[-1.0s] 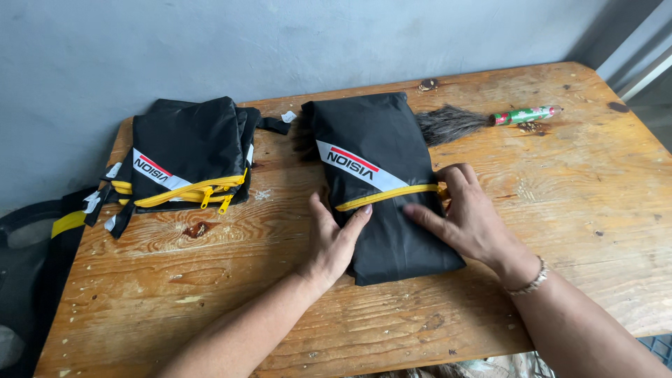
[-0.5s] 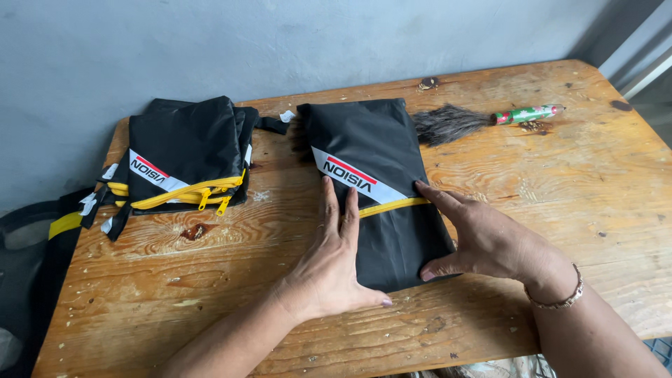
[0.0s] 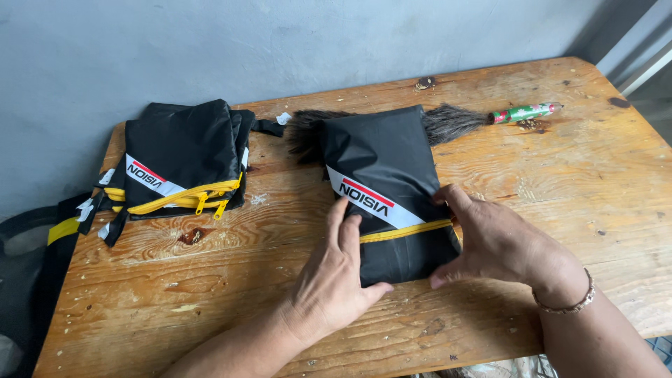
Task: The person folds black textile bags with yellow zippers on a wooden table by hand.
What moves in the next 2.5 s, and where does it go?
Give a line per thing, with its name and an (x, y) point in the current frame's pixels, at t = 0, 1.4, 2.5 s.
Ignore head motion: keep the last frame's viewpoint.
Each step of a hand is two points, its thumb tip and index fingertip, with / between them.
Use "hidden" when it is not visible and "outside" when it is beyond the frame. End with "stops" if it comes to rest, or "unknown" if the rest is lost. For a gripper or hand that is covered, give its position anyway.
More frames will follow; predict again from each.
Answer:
black VISION pouch with yellow zipper: (383, 173) (363, 224) (373, 222)
left hand: (393, 292)/(355, 218) (431, 284)/(403, 272) (414, 208)/(394, 159)
right hand: (432, 289)/(437, 202) (456, 224)/(466, 223) (413, 193)/(417, 171)

